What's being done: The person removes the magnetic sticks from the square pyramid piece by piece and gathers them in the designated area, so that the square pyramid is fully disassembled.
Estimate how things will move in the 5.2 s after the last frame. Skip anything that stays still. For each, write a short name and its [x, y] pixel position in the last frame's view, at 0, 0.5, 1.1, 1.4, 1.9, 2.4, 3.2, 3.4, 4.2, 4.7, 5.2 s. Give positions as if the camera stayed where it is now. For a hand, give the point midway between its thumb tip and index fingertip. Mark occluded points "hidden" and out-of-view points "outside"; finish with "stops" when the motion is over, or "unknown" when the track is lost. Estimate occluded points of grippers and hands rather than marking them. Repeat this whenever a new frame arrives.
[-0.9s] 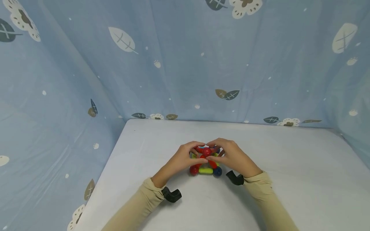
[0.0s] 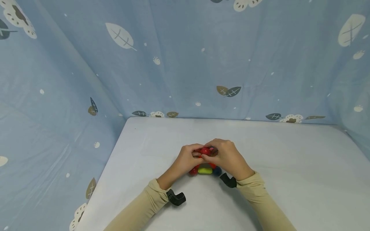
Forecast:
red magnetic ball: [206, 151] [205, 151] [213, 141] [228, 136] [237, 138] stops
red magnetic stick: [197, 166] [196, 166] [198, 158] [197, 157] [196, 156] [196, 156] [195, 156] [195, 156] [199, 158] stops
red magnetic stick: [212, 165] [212, 165] [211, 162] [209, 160] [208, 159] [208, 159] [208, 159] [207, 159] [210, 161] stops
left hand: [208, 155] [207, 155] [209, 156] [207, 153] [206, 152] [206, 152] [206, 152] [206, 153] [208, 154] [197, 162] [200, 166]
right hand: [202, 154] [202, 154] [211, 142] [226, 135] [237, 137] [238, 139] [238, 139] [239, 137] [211, 150] stops

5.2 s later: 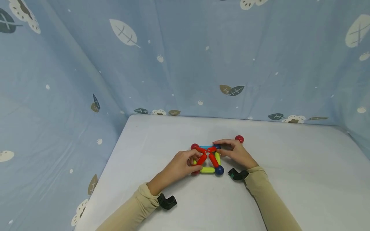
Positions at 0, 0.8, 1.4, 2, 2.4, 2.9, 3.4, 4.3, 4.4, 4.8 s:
red magnetic stick: [201, 160] [199, 158] [196, 152] [171, 145] [166, 147] [164, 145] [164, 146] [161, 145] stops
left hand: [202, 165] [199, 162] [195, 157] [168, 148] [163, 148] [161, 145] [160, 147] [158, 147] [158, 147] [160, 143]

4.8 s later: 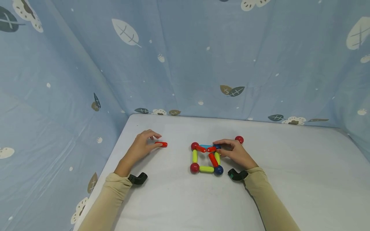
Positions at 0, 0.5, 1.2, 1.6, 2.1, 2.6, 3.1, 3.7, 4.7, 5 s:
red magnetic stick: [201, 149] [201, 149] [200, 148] [197, 146] [196, 143] [197, 144] [197, 144] [180, 147] [154, 150] [154, 150]
left hand: [160, 143] [192, 150] [199, 150] [198, 149] [196, 148] [196, 147] [196, 147] [177, 150] [151, 152] [151, 151]

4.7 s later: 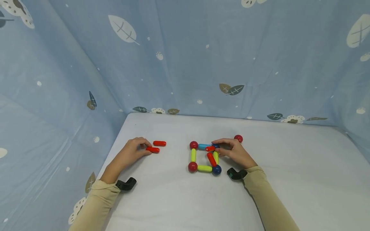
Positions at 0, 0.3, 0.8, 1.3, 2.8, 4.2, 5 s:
left hand: [149, 152] [149, 151] [149, 152] [149, 151] [196, 150] [207, 152] [204, 146]

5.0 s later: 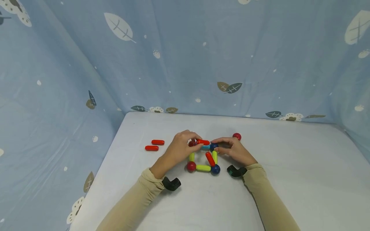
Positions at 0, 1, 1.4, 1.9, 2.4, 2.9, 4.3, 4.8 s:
red magnetic stick: [204, 142] [181, 152] [164, 155] [158, 155] stops
left hand: [202, 145] [178, 156] [160, 158] [153, 158] [153, 158] [153, 158] [202, 161] [210, 159]
right hand: [212, 148] [212, 147] [212, 147] [212, 148] [212, 147] [211, 147] [215, 171] [215, 172]

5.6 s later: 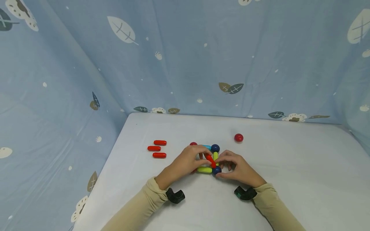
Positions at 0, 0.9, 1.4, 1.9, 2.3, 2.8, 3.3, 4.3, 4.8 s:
red magnetic stick: [210, 161] [208, 162] [197, 149] [180, 147] [176, 149] stops
left hand: [212, 162] [207, 164] [196, 151] [179, 149] [172, 151] [171, 151] [171, 150] [193, 163] [193, 164]
right hand: [215, 171] [216, 172] [216, 173] [216, 173] [216, 173] [216, 172] [216, 172] [218, 169] [220, 156]

